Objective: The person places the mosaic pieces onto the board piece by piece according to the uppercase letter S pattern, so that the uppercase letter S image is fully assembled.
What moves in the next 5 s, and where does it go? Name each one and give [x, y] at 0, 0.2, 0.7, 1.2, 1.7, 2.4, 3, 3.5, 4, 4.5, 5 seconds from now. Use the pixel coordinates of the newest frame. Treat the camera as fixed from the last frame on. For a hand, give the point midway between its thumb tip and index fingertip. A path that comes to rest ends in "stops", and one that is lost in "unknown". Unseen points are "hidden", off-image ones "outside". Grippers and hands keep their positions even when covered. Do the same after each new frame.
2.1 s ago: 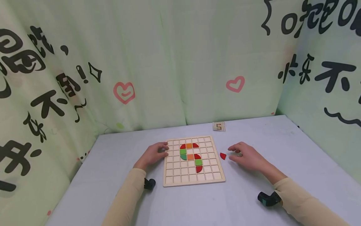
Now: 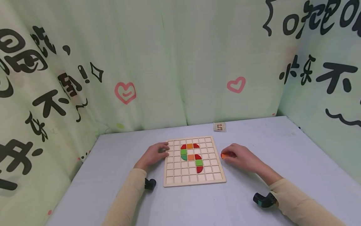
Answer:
orange square mosaic tile: [224, 156] [215, 159] [198, 167] [192, 169] stops
right hand: [226, 156] [217, 158] [201, 166] [195, 169] [196, 168] [196, 170] [194, 169] [204, 161] [230, 156] [225, 157] [226, 157]

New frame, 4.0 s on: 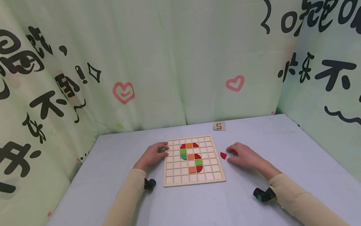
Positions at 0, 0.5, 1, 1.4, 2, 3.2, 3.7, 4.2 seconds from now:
red quarter-circle mosaic tile: [223, 155] [222, 155] [223, 156] [222, 155] [201, 158] [184, 170] stops
right hand: [230, 155] [224, 156] [225, 156] [224, 155] [205, 159] [189, 169] stops

